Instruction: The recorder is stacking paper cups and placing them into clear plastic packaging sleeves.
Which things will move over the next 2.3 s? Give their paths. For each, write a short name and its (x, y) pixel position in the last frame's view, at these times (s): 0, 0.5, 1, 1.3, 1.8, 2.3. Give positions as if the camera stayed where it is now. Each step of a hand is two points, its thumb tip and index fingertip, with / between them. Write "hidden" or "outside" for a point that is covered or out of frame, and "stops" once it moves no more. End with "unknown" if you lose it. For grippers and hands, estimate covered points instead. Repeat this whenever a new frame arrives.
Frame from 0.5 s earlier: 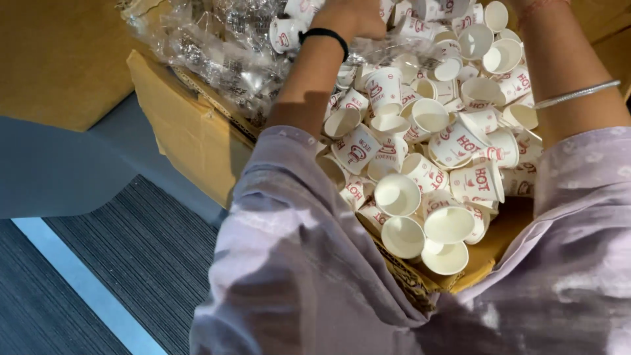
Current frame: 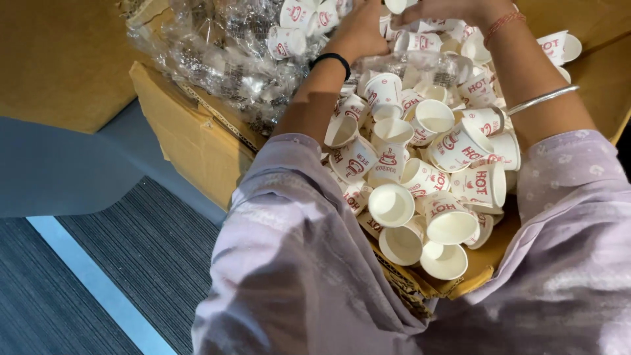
short stack of white printed paper cups: (399, 5) (396, 20) (395, 61) (377, 95) (385, 145) (539, 270)
white paper cup with red print: hidden hidden (461, 35) (452, 57) (477, 99) (619, 286)
clear plastic sleeve: (419, 67) (426, 62) (440, 68) (429, 90) (402, 108) (402, 108)
left hand: (386, 48)/(383, 12) (405, 38)/(408, 10) (422, 90)/(412, 41) (400, 111)/(377, 74) (389, 168)/(361, 131) (536, 292)/(530, 248)
right hand: (399, 27)/(414, 12) (417, 38)/(418, 26) (465, 69)/(464, 39) (467, 86)/(472, 56) (504, 98)/(527, 72) (591, 298)/(627, 266)

